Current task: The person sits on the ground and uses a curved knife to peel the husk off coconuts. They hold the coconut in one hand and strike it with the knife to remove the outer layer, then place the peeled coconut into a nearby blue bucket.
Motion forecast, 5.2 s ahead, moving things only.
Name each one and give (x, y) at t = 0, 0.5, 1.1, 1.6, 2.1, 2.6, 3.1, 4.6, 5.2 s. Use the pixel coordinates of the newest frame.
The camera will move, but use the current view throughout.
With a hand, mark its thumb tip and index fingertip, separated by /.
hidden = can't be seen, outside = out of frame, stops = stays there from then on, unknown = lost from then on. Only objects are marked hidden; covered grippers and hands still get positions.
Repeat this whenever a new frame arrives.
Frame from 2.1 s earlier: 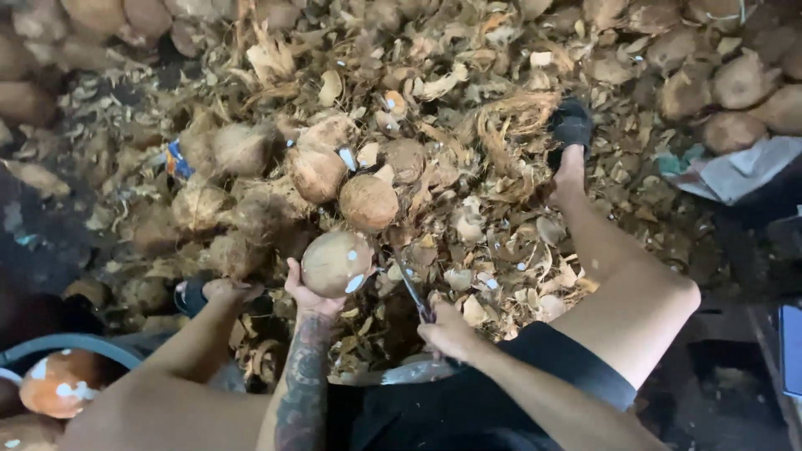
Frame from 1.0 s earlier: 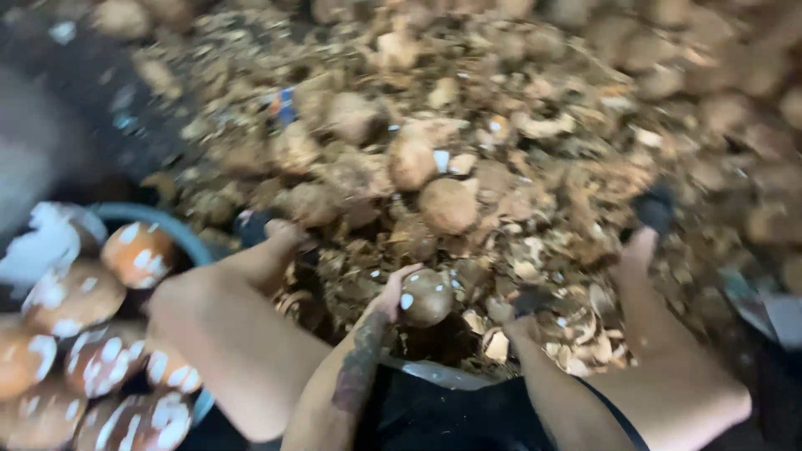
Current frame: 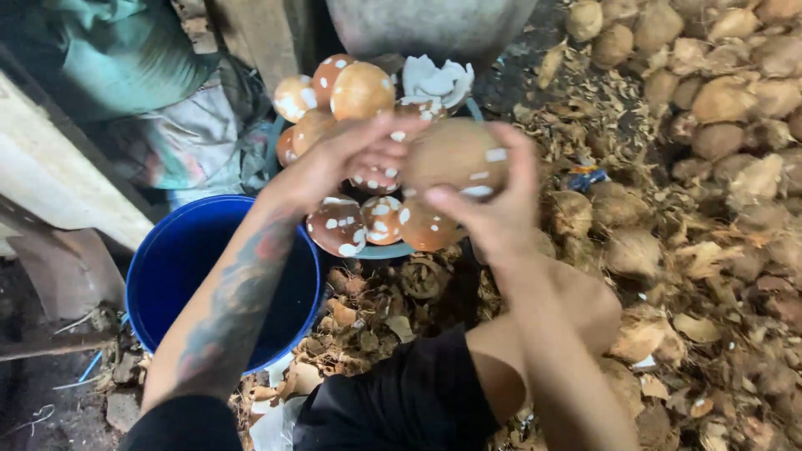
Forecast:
peeled coconut with white spots: (454, 163) (378, 189) (390, 184) stops
round brown coconut: (617, 388) (617, 388) (617, 388) (617, 388) (608, 389) (603, 380) (532, 364) (535, 371) (546, 363)
left hand: (381, 114)/(429, 125) (334, 149)/(371, 161) (411, 122)/(431, 144) (667, 373)/(647, 364) (619, 430)/(594, 350) (630, 376)/(612, 359) (560, 343)/(537, 351) (544, 337)/(546, 355) (555, 321)/(558, 350)
right hand: (431, 198)/(490, 130) (366, 227)/(393, 175) (528, 192)/(599, 155) outside outside outside outside outside outside

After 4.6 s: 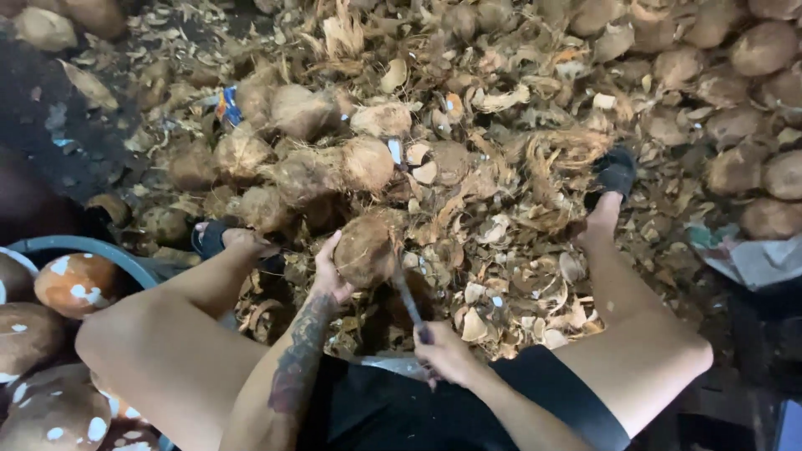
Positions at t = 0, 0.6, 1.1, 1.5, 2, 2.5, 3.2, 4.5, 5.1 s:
curved knife with purple handle: (409, 298) (432, 300) (413, 300) (425, 306) (544, 383) (571, 392) (417, 299) (431, 276) (451, 256)
left hand: (337, 231)/(360, 230) (314, 223)/(356, 219) (342, 231)/(365, 237) (345, 235)/(361, 233) (351, 241)/(365, 235) (352, 246)/(364, 232) (351, 245)/(359, 226) (321, 212)/(359, 215) (324, 222)/(351, 221)
right hand: (416, 346)/(419, 340) (432, 341)/(433, 342) (414, 345)/(420, 347) (442, 363)/(437, 355) (425, 339)/(423, 347) (436, 334)/(442, 364) (418, 341)/(418, 340) (430, 334)/(433, 341) (438, 316)/(442, 330)

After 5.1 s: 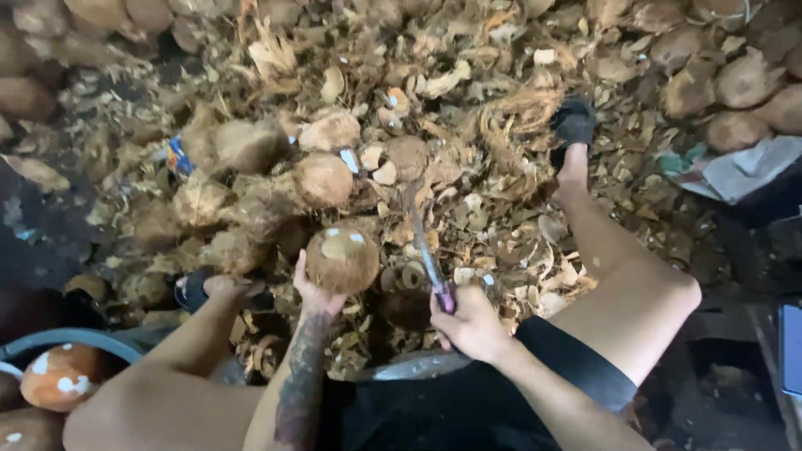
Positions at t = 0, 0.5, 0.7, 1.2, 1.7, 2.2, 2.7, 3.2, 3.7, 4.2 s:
round brown coconut: (342, 259) (328, 258) (339, 261) (360, 272) (351, 259) (343, 271) (352, 275) (352, 269) (339, 259) (339, 259)
curved knife with purple handle: (429, 257) (402, 283) (502, 291) (446, 279) (422, 256) (423, 270) (408, 307) (411, 297) (423, 270) (441, 292)
left hand: (304, 249)/(331, 241) (285, 246)/(316, 236) (301, 244)/(327, 237) (324, 250)/(353, 250) (309, 252)/(341, 244) (311, 254)/(336, 243) (333, 258)/(340, 246) (323, 265)/(342, 251) (296, 236)/(334, 226) (298, 245)/(333, 237)
right hand: (432, 317)/(438, 330) (425, 337)/(429, 342) (395, 313)/(394, 284) (434, 328)/(434, 338) (429, 317)/(435, 326) (438, 327)/(441, 329) (419, 350)/(426, 359) (416, 408)/(419, 403) (434, 330)/(439, 339) (432, 326)/(436, 333)

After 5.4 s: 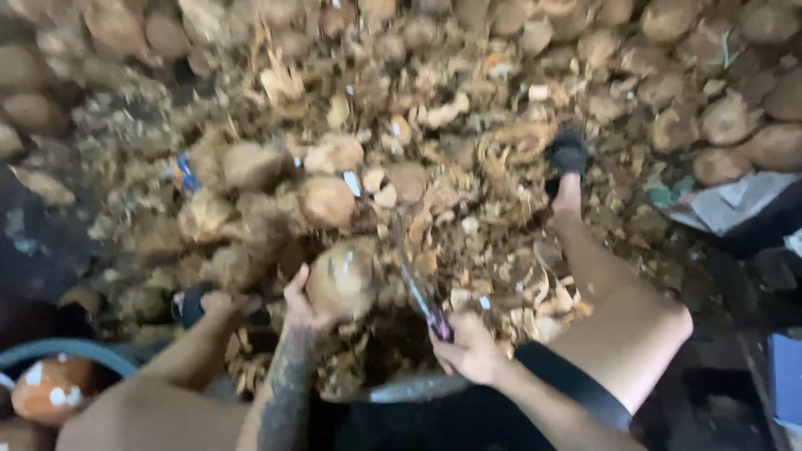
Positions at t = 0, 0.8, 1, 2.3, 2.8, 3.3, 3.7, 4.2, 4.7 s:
curved knife with purple handle: (417, 286) (565, 404) (430, 310) (418, 288) (387, 305) (465, 291) (405, 295) (424, 306) (389, 315)
left hand: (305, 269)/(341, 265) (328, 277)/(331, 264) (302, 267)/(326, 249) (309, 268)/(335, 257) (327, 276)/(346, 263) (319, 270)/(328, 258) (305, 268)/(335, 259) (299, 267)/(328, 258) (303, 264)/(330, 254)
right hand: (434, 351)/(440, 355) (446, 345)/(424, 343) (425, 343)/(431, 355) (416, 344)/(428, 353) (410, 373)/(419, 375) (408, 408)/(413, 408) (418, 353)/(422, 358) (428, 358)/(431, 361) (408, 354)/(409, 359)

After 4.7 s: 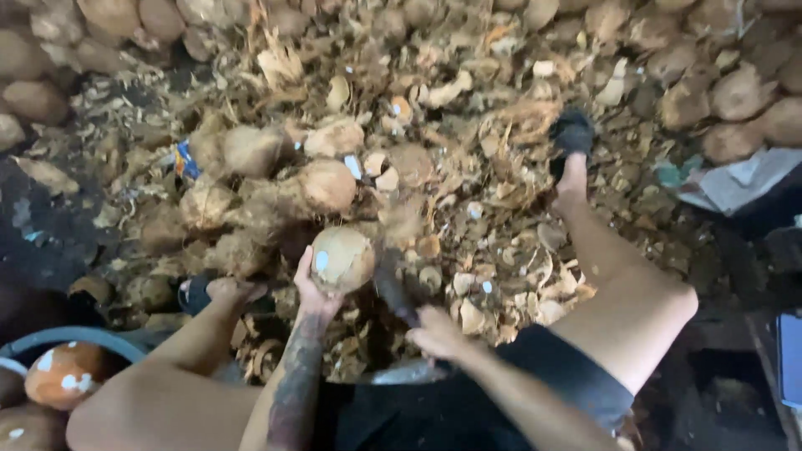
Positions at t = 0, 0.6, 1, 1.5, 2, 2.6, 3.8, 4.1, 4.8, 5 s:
round brown coconut: (341, 259) (356, 266) (354, 271) (347, 270) (334, 256) (338, 256) (337, 248) (342, 256) (343, 265) (346, 269)
curved knife with purple handle: (396, 294) (415, 296) (494, 251) (444, 267) (413, 257) (428, 251) (500, 213) (401, 285) (423, 305) (427, 276)
left hand: (309, 245)/(336, 235) (338, 251)/(347, 251) (327, 253)/(352, 249) (312, 245)/(341, 244) (297, 244)/(333, 234) (285, 250)/(324, 236) (298, 248)/(330, 236) (312, 247)/(329, 237) (305, 248)/(336, 242) (319, 248)/(340, 249)
right hand: (416, 332)/(417, 337) (399, 289)/(397, 288) (432, 324)/(434, 331) (432, 315)/(438, 328) (426, 318)/(427, 327) (429, 314)/(434, 334) (408, 336)/(418, 335) (418, 334)/(418, 336) (424, 348)/(427, 352) (424, 327)/(425, 329)

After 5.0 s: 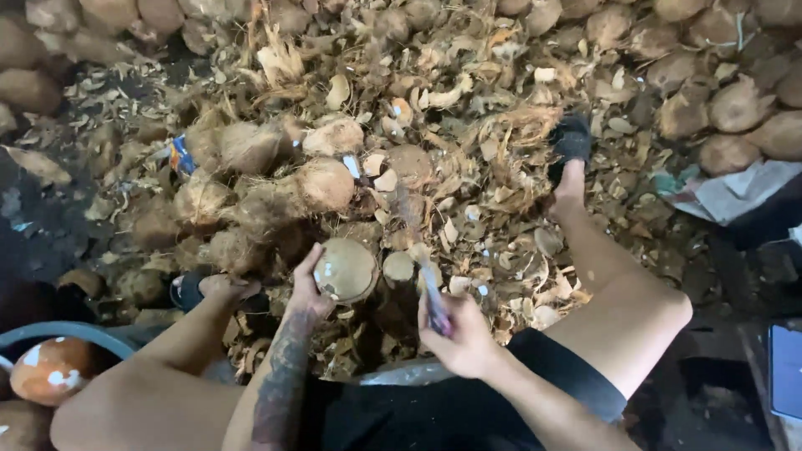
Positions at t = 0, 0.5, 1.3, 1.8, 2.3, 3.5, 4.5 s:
round brown coconut: (345, 269) (343, 261) (348, 278) (358, 270) (338, 254) (135, 211) (95, 364)
curved knife with purple handle: (427, 278) (431, 277) (519, 343) (448, 268) (410, 262) (364, 374) hidden
left hand: (318, 247)/(339, 248) (292, 249)/(332, 239) (329, 253)/(344, 256) (343, 259)/(347, 254) (291, 245)/(323, 235) (9, 262)/(67, 205) outside
right hand: (423, 329)/(425, 332) (432, 327)/(437, 345) (430, 331)/(432, 320) (423, 343)/(427, 356) (414, 319)/(422, 327) (141, 265)/(108, 157) (69, 391)/(55, 311)

